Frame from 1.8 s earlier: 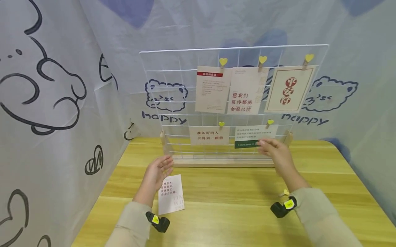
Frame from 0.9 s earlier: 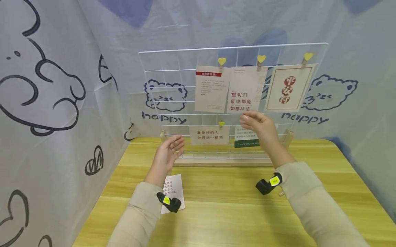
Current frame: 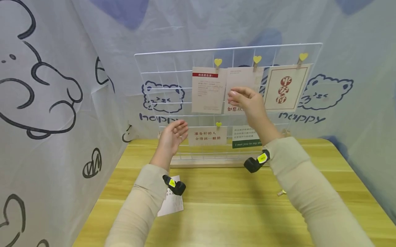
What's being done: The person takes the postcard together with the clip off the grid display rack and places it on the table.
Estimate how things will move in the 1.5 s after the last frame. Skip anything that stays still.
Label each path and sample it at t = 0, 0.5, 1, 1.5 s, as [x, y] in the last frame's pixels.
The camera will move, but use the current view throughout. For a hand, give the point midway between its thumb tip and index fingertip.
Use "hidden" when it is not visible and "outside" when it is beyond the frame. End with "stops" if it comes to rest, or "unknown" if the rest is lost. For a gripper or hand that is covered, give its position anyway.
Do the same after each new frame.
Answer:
left hand: [182, 121] [183, 112] [183, 108] [185, 106]
right hand: [227, 94] [224, 78] [223, 65] [219, 58]

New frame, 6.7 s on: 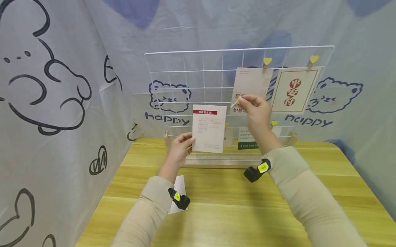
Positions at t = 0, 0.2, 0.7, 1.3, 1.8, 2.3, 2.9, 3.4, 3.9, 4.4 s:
white postcard with red header stripe: [209, 128] [210, 133] [210, 143] [210, 152] [209, 160] [209, 168] [207, 175] [206, 181] [205, 185] [205, 187]
yellow heart clip: [236, 102] [237, 108] [241, 122] [247, 138] [253, 150] [259, 160] [267, 173] [273, 181] [280, 188] [286, 196]
left hand: [194, 135] [196, 139] [196, 148] [197, 157] [197, 164] [197, 172] [196, 178] [195, 183] [194, 187] [194, 188]
right hand: [236, 99] [238, 105] [240, 119] [248, 133] [252, 144] [257, 154] [266, 166] [271, 174] [277, 182] [282, 189]

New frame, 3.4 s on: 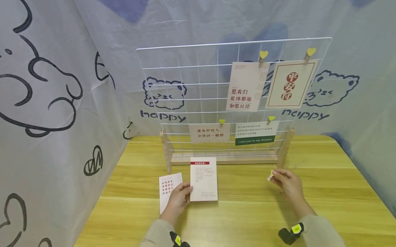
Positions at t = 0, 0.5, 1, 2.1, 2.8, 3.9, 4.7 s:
white postcard with red header stripe: [204, 178] [203, 182] [203, 184] [202, 190] [202, 190] [207, 193] [207, 193]
yellow heart clip: [271, 176] [277, 183] [284, 191] [289, 198] stops
left hand: [192, 181] [192, 185] [192, 186] [189, 191] [189, 192] [190, 188] [193, 176]
right hand: [269, 169] [275, 177] [280, 184] [284, 192] [284, 191] [287, 187] [277, 174]

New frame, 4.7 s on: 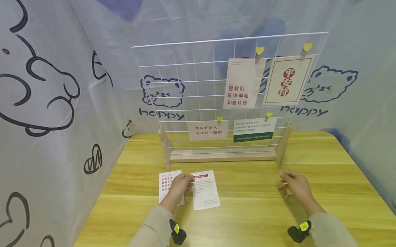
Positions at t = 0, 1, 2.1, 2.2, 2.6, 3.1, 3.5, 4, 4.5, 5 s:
left hand: [191, 174] [198, 154] [201, 131] [201, 128] [202, 118] [206, 110] [211, 102] [215, 97] [220, 96] [222, 95]
right hand: [275, 171] [261, 146] [261, 114] [260, 111] [257, 101] [256, 87] [260, 75] [263, 63] [263, 51] [256, 47]

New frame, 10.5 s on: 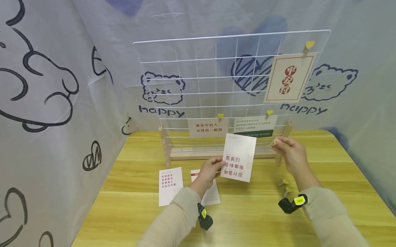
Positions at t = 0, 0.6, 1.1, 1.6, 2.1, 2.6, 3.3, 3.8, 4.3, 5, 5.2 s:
pale pink postcard with large red characters: [238, 158] [236, 168] [236, 176] [236, 183] [234, 184] [233, 185] [232, 186] [235, 187] stops
yellow heart clip: [273, 143] [275, 158] [280, 173] [287, 187] [292, 197] stops
left hand: [223, 158] [222, 168] [223, 176] [224, 182] [223, 183] [221, 185] [218, 188] [218, 187] [218, 180] [216, 167] [216, 161]
right hand: [270, 139] [271, 153] [275, 168] [282, 180] [287, 188] [288, 190] [288, 193] [291, 193] [295, 188] [287, 168] [286, 162]

